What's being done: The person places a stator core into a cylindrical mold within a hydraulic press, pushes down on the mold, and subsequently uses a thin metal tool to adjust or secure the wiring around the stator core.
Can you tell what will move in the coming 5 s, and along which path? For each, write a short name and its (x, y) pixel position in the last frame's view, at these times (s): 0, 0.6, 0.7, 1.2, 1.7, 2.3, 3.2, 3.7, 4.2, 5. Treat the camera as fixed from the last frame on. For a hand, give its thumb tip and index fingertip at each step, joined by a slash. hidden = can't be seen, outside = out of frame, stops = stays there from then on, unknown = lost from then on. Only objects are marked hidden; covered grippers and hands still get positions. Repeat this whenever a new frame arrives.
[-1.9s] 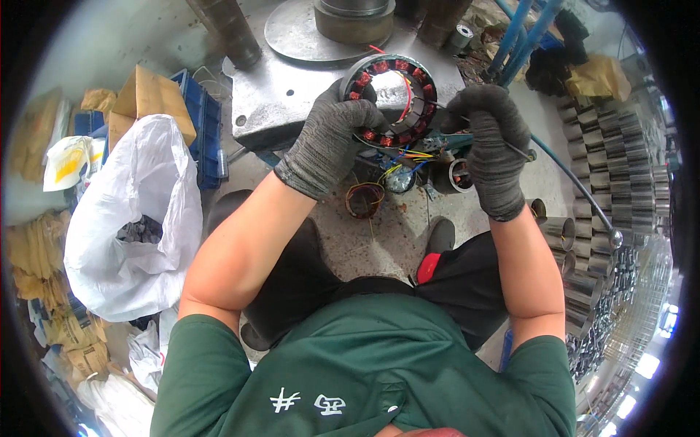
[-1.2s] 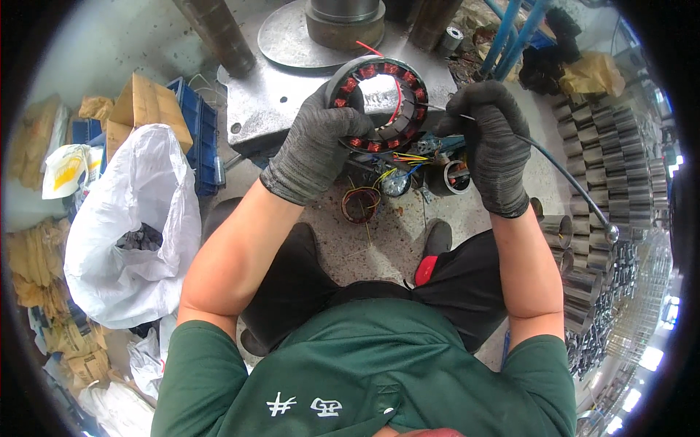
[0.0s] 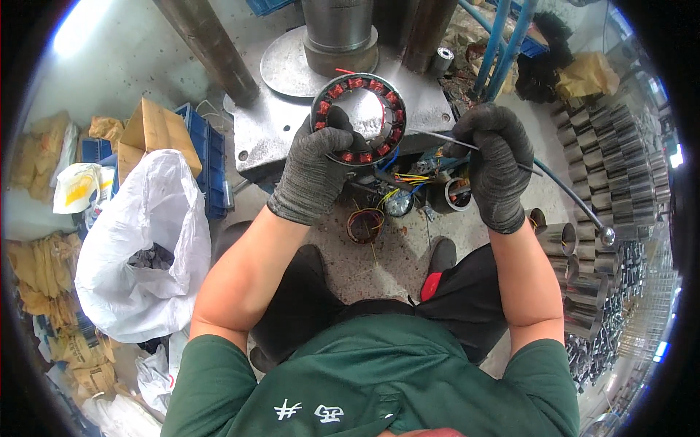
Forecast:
ring-shaped stator core with copper windings and wires: (358, 119) (362, 121) (362, 123) (359, 119) (329, 102) (375, 112) (424, 143) (423, 153) (445, 145) (424, 144)
thin metal rod tool: (479, 149) (454, 151) (452, 160) (424, 167) hidden hidden hidden hidden hidden hidden
left hand: (346, 140)/(346, 129) (346, 144)/(350, 130) (349, 146)/(359, 120) (356, 142)/(350, 104) (295, 92)/(309, 95) (369, 138)/(368, 116) (382, 126)/(389, 118) (417, 161)/(419, 124) (427, 190)/(426, 132) (417, 193)/(414, 152)
right hand: (481, 130)/(477, 119) (446, 137)/(439, 131) (431, 144)/(425, 141) (402, 146)/(405, 138) (437, 102)/(436, 91) (382, 173)/(411, 77) (474, 122)/(419, 112) (452, 143)/(420, 127) (499, 110)/(427, 114) (483, 99)/(444, 104)

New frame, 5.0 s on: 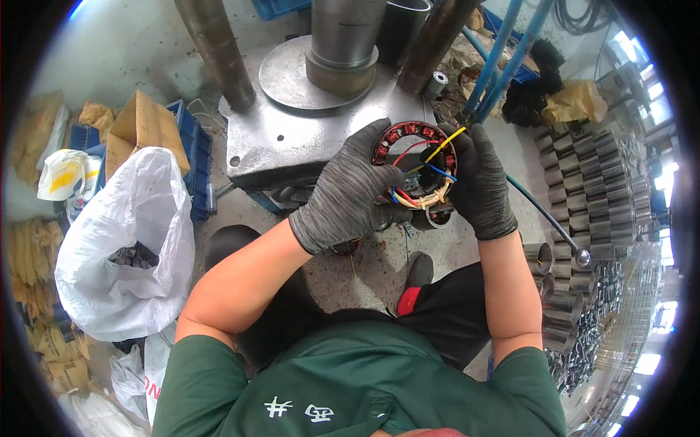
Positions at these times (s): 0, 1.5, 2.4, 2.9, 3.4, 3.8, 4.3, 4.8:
ring-shaped stator core with copper windings and wires: (415, 165) (398, 25) outside outside outside outside outside outside
left hand: (404, 211)/(405, 172) (379, 64)/(395, 27) outside (349, 3)/outside (346, 4)/outside (333, 5)/outside outside (214, 230)/(217, 223)
right hand: (474, 127)/(437, 128) (464, 109)/(448, 112) (406, 143)/(388, 150) (401, 170)/(388, 166) (398, 176)/(385, 174) (404, 180)/(394, 174) (420, 206)/(418, 189) (439, 197)/(430, 178)

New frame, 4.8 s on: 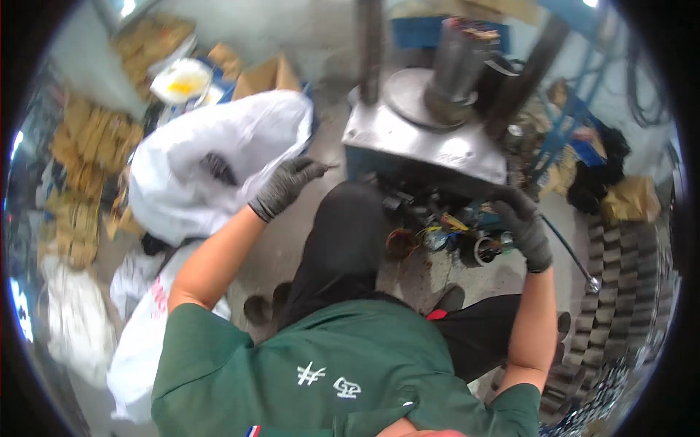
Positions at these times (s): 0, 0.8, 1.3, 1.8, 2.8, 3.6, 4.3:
shiny steel cylindrical sleeve: hidden (296, 297) (296, 210) (401, 32) (496, 5) (493, 11) (488, 14)
long press lever with ball knob: (563, 243) (563, 243) (563, 247) (573, 202) (581, 219) (578, 222) (556, 241)
left hand: (322, 170)/(323, 169) (292, 303)/(289, 291) (298, 224)/(288, 210) (356, 37)/(348, 38) outside outside (490, 53)/(458, 19)
right hand: (496, 210)/(493, 195) (516, 245)/(514, 238) (586, 281)/(595, 270) (616, 188)/(631, 181) (624, 203)/(626, 201) (618, 211)/(622, 204) (556, 290)/(555, 269)

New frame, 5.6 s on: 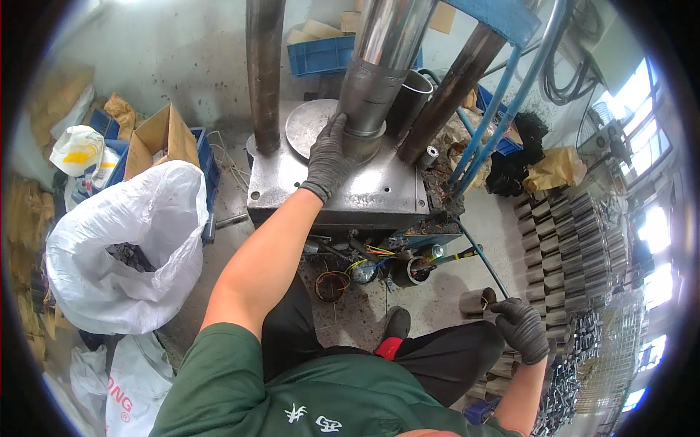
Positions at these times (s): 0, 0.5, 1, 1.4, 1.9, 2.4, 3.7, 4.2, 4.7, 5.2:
long press lever with ball knob: (485, 260) (483, 259) (507, 222) (482, 261) (484, 259) (483, 259) (485, 260) (507, 227) (485, 255) (484, 256)
right hand: (501, 316)/(499, 307) (504, 320)/(499, 312) (555, 198)/(566, 177) (499, 323)/(495, 314) (502, 318)/(497, 310) (499, 321)/(496, 314) (502, 319)/(496, 310) (562, 200)/(567, 187) (507, 303)/(505, 293) (503, 306)/(499, 300)

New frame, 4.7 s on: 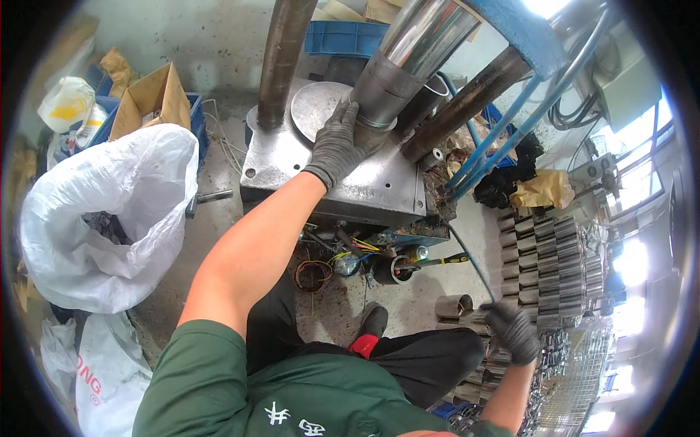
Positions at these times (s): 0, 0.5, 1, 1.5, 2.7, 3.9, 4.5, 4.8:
dull gray cylindrical mold: (386, 92) (385, 94) (384, 96) (381, 100) (381, 103) stops
long press lever with ball knob: (475, 264) (475, 265) (471, 268) (471, 268) (474, 266) (475, 265) (476, 261) (493, 239)
left hand: (375, 143)/(352, 102) (377, 143)/(352, 101) (365, 142)/(354, 101) (366, 142)/(354, 100) (374, 145)/(352, 102) (366, 142)/(354, 102) (364, 141)/(355, 105) (321, 136)/(314, 113)
right hand: (491, 313)/(490, 303) (488, 316)/(484, 310) (475, 326)/(479, 328) (478, 324)/(480, 326) (486, 324)/(479, 315) (489, 322)/(482, 313) (501, 308)/(497, 299) (550, 232)/(549, 228)

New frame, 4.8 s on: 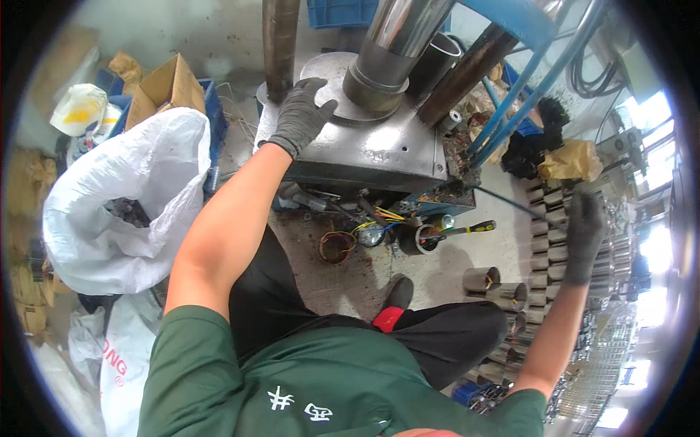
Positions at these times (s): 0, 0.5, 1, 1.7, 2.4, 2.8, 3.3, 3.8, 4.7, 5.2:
shiny steel cylindrical sleeve: (408, 22) (408, 22) (408, 22) (408, 22) (408, 22) (408, 22) (406, 15) (440, 121) (401, 176) (408, 202)
dull gray cylindrical mold: (384, 68) (384, 68) (384, 68) (384, 68) (384, 68) (384, 68) (377, 67) (400, 72) (386, 102) (388, 121)
long press lever with ball knob: (520, 206) (531, 183) (530, 179) (532, 180) (521, 212) (522, 237) stops
left hand: (334, 104)/(325, 82) (340, 156)/(333, 122) (355, 142)/(354, 128) (371, 173)/(376, 155) (403, 172)/(397, 160) (432, 227)/(432, 213) (400, 133)/(396, 133) (396, 126)/(402, 117) (414, 103)/(390, 81) (427, 118)/(402, 94)
right hand: (578, 200)/(578, 197) (579, 134)/(582, 134) (574, 132)/(579, 131) (575, 134)/(580, 134) (570, 210)/(574, 207) (506, 107)/(510, 81) (387, 16)/(397, 5) (404, 157)/(408, 144) (419, 198)/(409, 196) (431, 232)/(415, 218)

